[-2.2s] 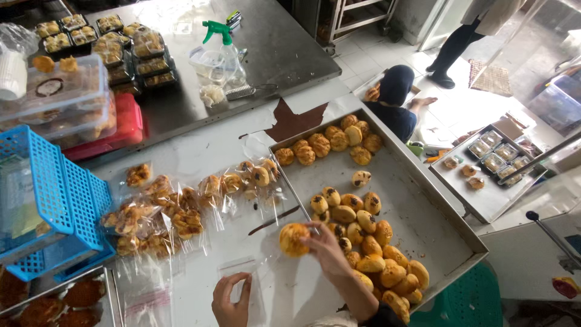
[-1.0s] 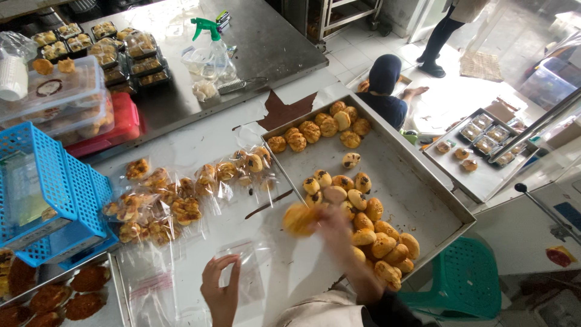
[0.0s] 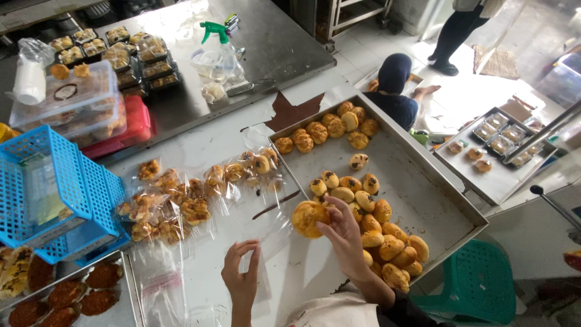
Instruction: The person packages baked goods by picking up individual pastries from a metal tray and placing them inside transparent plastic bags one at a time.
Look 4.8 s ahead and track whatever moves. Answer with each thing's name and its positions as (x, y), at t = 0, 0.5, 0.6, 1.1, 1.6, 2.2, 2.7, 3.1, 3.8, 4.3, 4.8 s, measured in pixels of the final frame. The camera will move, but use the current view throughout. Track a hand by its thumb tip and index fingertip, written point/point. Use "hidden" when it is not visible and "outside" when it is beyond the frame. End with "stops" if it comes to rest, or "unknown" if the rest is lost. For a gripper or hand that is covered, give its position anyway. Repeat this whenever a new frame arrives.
round golden pastry: (310, 219) (315, 217) (315, 217) (323, 203) (314, 209) (300, 233) (290, 233) (283, 237) (264, 236) (222, 205) (202, 177)
clear plastic bag: (266, 247) (275, 236) (275, 235) (273, 217) (277, 221) (286, 233) (288, 233) (278, 240) (268, 238) (223, 205) (206, 183)
clear plastic bag: hidden hidden hidden hidden hidden hidden hidden hidden (239, 278) (249, 272) (248, 264)
left hand: (255, 250)/(254, 248) (260, 245)/(259, 243) (261, 244)/(260, 243) (252, 231)/(251, 230) (256, 232)/(255, 230) (261, 236)/(260, 234) (310, 256)/(298, 225) (262, 244)/(243, 235) (271, 240)/(275, 229) (243, 275)/(247, 274) (251, 271)/(237, 272)
right hand: (318, 227)/(323, 201) (324, 223)/(331, 200) (324, 224)/(330, 200) (333, 219)/(340, 192) (327, 216)/(328, 195) (305, 238)/(307, 216) (300, 235)/(315, 206) (294, 242)/(306, 215) (280, 240)/(291, 211) (223, 187)/(228, 186) (214, 186)/(206, 174)

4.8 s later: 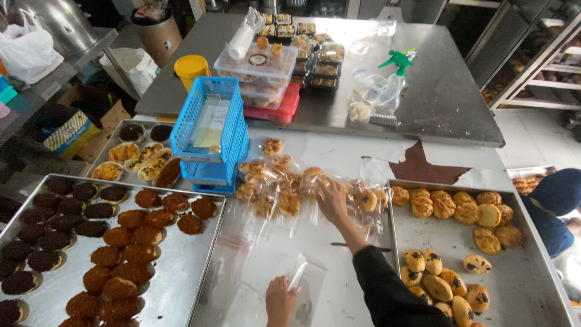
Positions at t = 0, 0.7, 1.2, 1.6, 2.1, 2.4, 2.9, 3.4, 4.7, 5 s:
round golden pastry: (487, 241) (487, 241) (487, 241) (487, 241) (487, 241) (489, 220) (401, 272) (392, 286) (352, 294) (346, 292)
clear plastic bag: (305, 283) (307, 283) (342, 299) (327, 308) (326, 286) (335, 280) (350, 265) (338, 304) (344, 299) (344, 301)
left hand: (300, 289)/(288, 280) (290, 284)/(290, 284) (316, 294)/(322, 298) (310, 287)/(316, 290) (299, 277)/(303, 279) (309, 272)/(312, 273) (335, 255)/(338, 250) (319, 288)/(329, 297) (344, 296)/(344, 281) (343, 292)/(342, 287)
right hand: (317, 195)/(318, 180) (344, 294)/(350, 274) (371, 276)/(372, 266) (488, 258)/(494, 257) (495, 233)/(511, 252) (482, 212)/(501, 222) (422, 287)/(414, 265) (405, 305)/(405, 279) (354, 311)/(366, 287) (350, 314)/(359, 296)

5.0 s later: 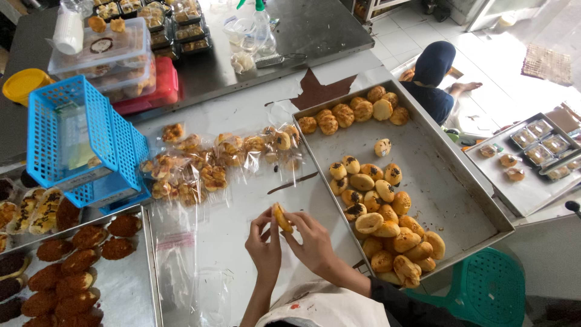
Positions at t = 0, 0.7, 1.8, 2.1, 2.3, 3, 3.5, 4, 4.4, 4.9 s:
round golden pastry: (281, 219) hidden (292, 236) (277, 205) (281, 187) (251, 133) (252, 126) stops
round golden pastry: (328, 124) (328, 124) (328, 124) (328, 124) (328, 124) (328, 124) (329, 122) (312, 194) (275, 220) (256, 201)
clear plastic bag: (282, 226) (286, 230) (291, 235) (277, 209) (280, 190) (252, 139) (253, 131) stops
clear plastic bag: hidden hidden hidden hidden hidden (263, 221) (258, 226) (258, 226) (246, 228) (256, 236)
left hand: (274, 218)/(274, 215) (280, 225)/(277, 223) (276, 229)/(273, 225) (247, 214)/(238, 209) (237, 215)/(233, 216) (255, 229)/(247, 227) (243, 229)/(241, 223) (238, 225)/(239, 226) (231, 227)/(230, 230) (241, 234)/(239, 237)
right hand: (284, 231)/(284, 213) (289, 232)/(288, 226) (279, 231)/(272, 213) (269, 194)/(267, 190) (273, 175)/(271, 175) (266, 145)/(261, 136) (323, 129)/(325, 114) (313, 184)/(310, 181) (282, 210)/(274, 206) (270, 208)/(256, 185)

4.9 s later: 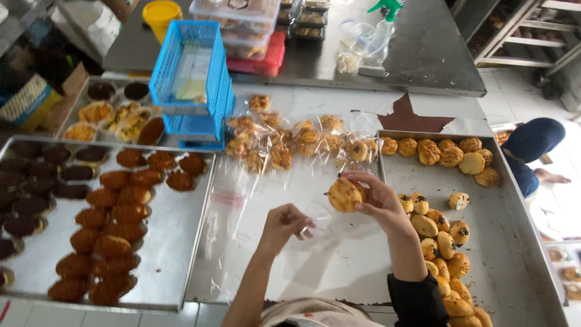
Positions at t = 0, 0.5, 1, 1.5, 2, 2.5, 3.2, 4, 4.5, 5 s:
round golden pastry: (345, 194) (348, 217) (332, 218) (320, 216) (327, 211) (335, 200) (331, 219) (335, 143) stops
clear plastic bag: (320, 227) (340, 217) (331, 220) (320, 218) (327, 213) (335, 204) (331, 220) (331, 149) (337, 147) (337, 147)
clear plastic bag: hidden hidden hidden hidden hidden hidden hidden (300, 236) (322, 225) (318, 217)
left hand: (306, 218)/(303, 220) (319, 220)/(316, 225) (324, 220)/(319, 211) (322, 227)/(324, 213) (336, 231)/(341, 221) (337, 227)/(335, 224) (322, 214)/(320, 209) (310, 232)/(296, 223) (304, 229)/(305, 224) (293, 211)/(298, 213)
right hand: (355, 207)/(349, 180) (357, 230)/(349, 200) (324, 231)/(337, 205) (320, 232)/(342, 202) (331, 228)/(359, 196) (344, 215)/(360, 197) (340, 213)/(344, 210) (328, 136)/(333, 140) (430, 150)/(434, 128) (410, 146)/(429, 135)

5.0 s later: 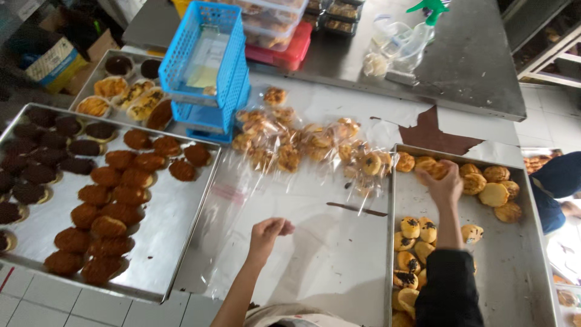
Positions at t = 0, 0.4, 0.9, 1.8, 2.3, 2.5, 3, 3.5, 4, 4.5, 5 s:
round golden pastry: (439, 171) (354, 214) (336, 241) (315, 246) (298, 257) (296, 262) (312, 249) (324, 235) (329, 228) (324, 227) (318, 222)
clear plastic bag: (307, 231) (311, 236) (324, 244) (311, 248) (298, 259) (295, 264) (310, 253) (322, 237) (327, 231) (323, 230) (317, 226)
left hand: (281, 220)/(287, 223) (294, 235)/(295, 235) (298, 256)/(297, 260) (296, 244)/(291, 227) (296, 245)/(298, 242) (299, 249)/(297, 244) (311, 248)/(305, 236) (311, 253)/(308, 249) (318, 255)/(315, 252) (305, 244)/(303, 242) (303, 233)/(301, 235)
right hand: (420, 171)/(443, 163) (366, 219)/(363, 201) (349, 239)/(347, 227) (317, 252)/(323, 228) (298, 269)/(312, 238) (297, 273)/(310, 237) (307, 254)/(342, 237) (329, 252)/(365, 238) (342, 244)/(361, 238) (331, 248)/(360, 237) (325, 237)/(346, 222)

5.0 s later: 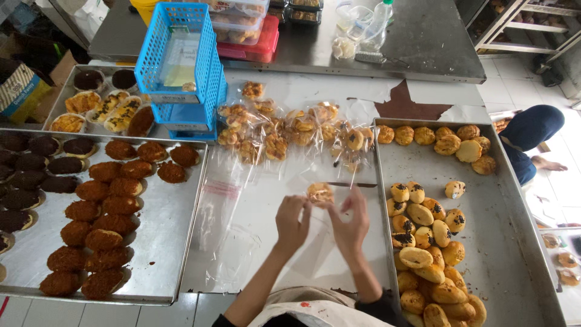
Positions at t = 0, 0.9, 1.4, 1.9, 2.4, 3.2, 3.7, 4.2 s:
round golden pastry: (320, 194) (346, 115) (343, 120) stops
round golden pastry: (385, 134) (385, 134) (385, 134) (390, 129) (336, 168) (330, 209) (316, 206) (319, 201)
clear plastic bag: (320, 199) (344, 121) stops
clear plastic bag: hidden (301, 244) (310, 222) (307, 207) (319, 206) (321, 214) (313, 211) (317, 206)
left hand: (309, 203)/(307, 206) (305, 240)/(290, 227) (299, 220)/(300, 219) (287, 195)/(294, 199) (296, 194)/(305, 205) (310, 213)/(311, 209) (311, 207)/(304, 197) (314, 211)/(309, 210)
right hand: (329, 205)/(347, 187) (356, 106)/(357, 111) (353, 150)/(359, 137) (391, 121)/(400, 134) (350, 163)/(345, 155) (338, 205)/(335, 190) (314, 215)/(324, 208) (320, 213)/(339, 199)

